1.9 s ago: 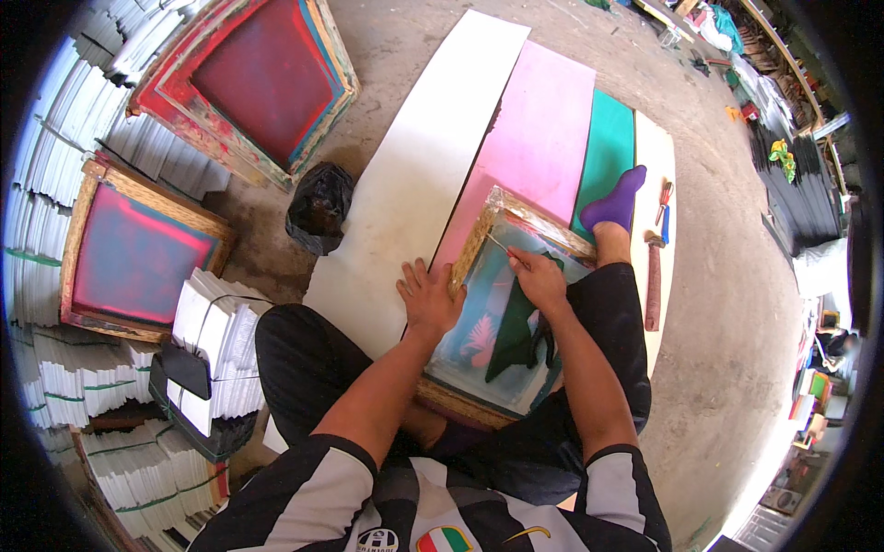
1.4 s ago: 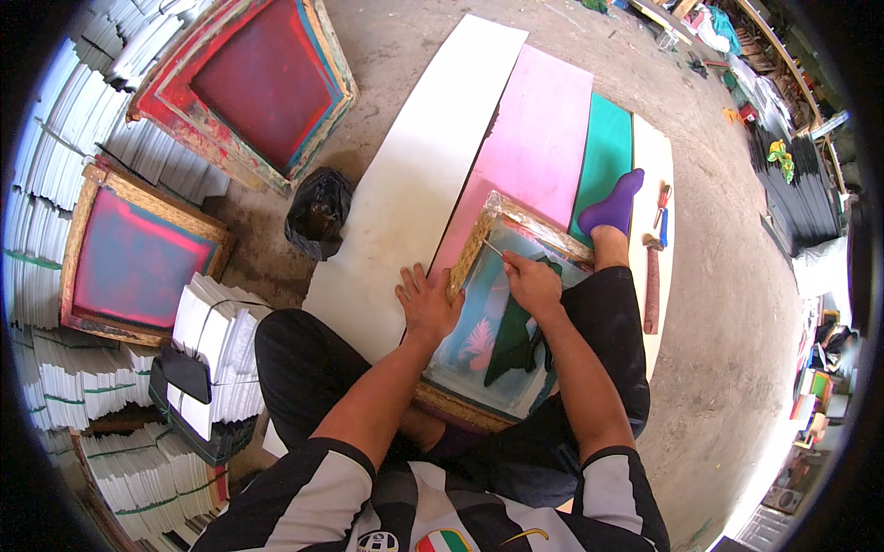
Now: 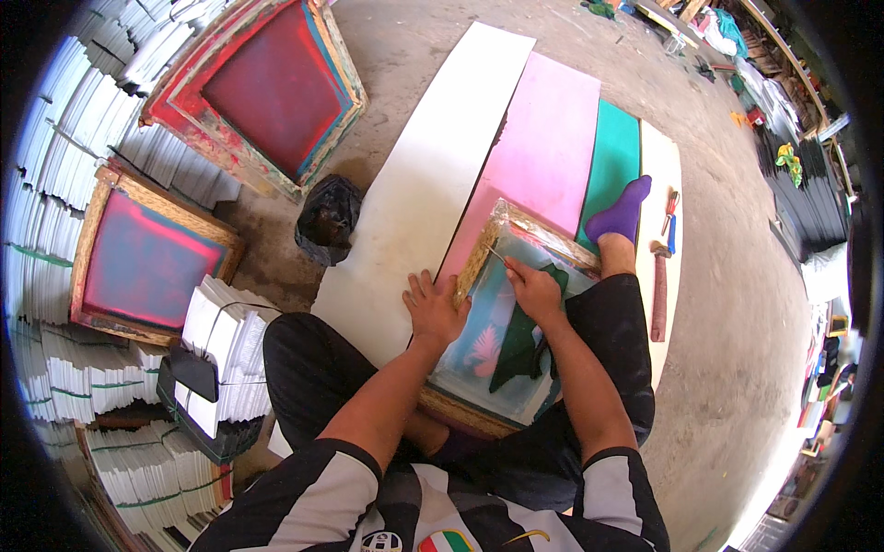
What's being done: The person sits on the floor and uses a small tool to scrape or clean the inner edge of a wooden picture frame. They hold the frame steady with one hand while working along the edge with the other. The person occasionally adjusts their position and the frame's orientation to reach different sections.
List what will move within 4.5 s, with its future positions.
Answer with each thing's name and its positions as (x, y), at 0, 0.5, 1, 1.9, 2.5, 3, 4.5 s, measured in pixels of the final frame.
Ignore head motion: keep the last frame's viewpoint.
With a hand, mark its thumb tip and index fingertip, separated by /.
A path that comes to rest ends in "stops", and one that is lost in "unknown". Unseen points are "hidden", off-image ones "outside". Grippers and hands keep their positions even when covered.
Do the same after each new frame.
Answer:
right hand: (507, 272)/(511, 258) (513, 270)/(513, 259) (515, 272)/(514, 262) (510, 274)/(512, 261) (513, 267)/(508, 264) (502, 284)/(502, 272) (501, 286)/(501, 274)

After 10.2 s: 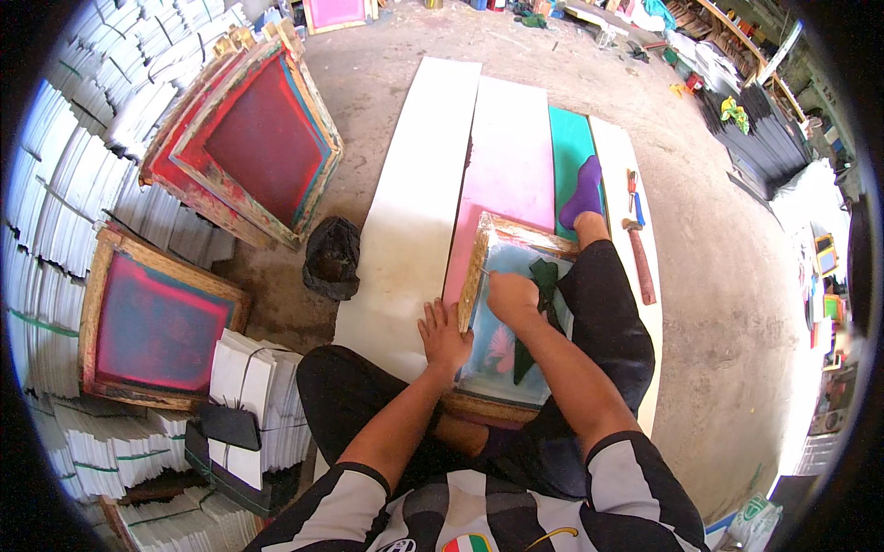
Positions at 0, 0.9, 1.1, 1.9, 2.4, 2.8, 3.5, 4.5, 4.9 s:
left hand: (469, 332)/(449, 302) (459, 334)/(442, 302) (461, 332)/(438, 301) (455, 344)/(437, 315) (456, 344)/(437, 317) unknown

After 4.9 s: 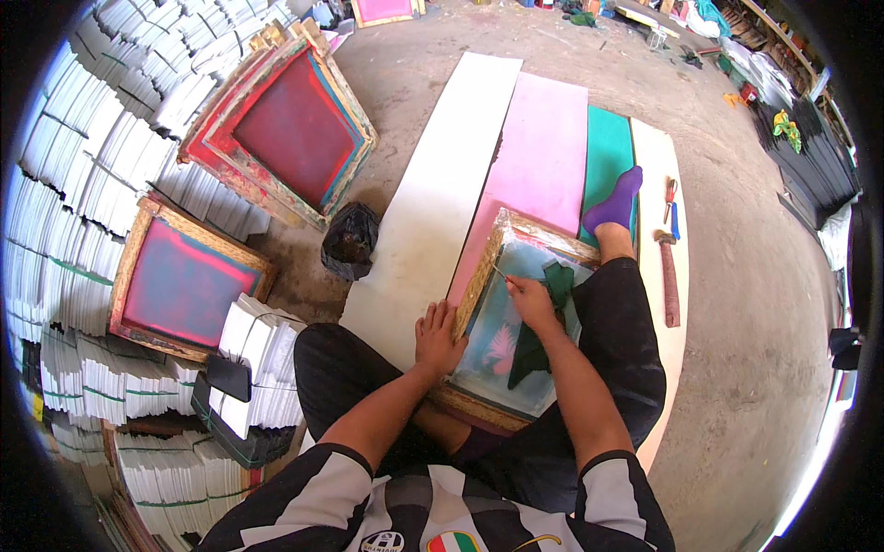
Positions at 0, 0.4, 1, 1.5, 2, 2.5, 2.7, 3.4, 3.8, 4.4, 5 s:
right hand: (510, 285)/(510, 273) (505, 281)/(507, 272) (512, 282)/(513, 274) (512, 284)/(514, 274) (511, 285)/(512, 276) (514, 280)/(512, 272) (515, 285)/(516, 276) (518, 276)/(512, 287) (507, 294)/(510, 280) (502, 296)/(502, 285) (500, 296)/(499, 287)

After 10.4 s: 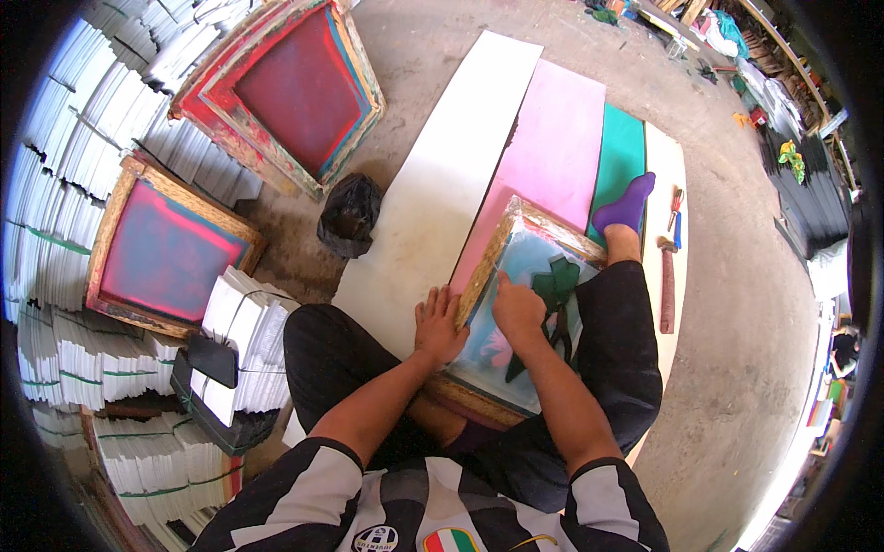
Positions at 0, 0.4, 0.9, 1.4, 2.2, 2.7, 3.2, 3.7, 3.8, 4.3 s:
right hand: (503, 290)/(501, 277) (507, 286)/(506, 275) (506, 285)/(506, 273) (507, 284)/(507, 272) (504, 286)/(505, 277) (504, 286)/(505, 273) (510, 283)/(509, 273) (513, 277)/(509, 266) stops

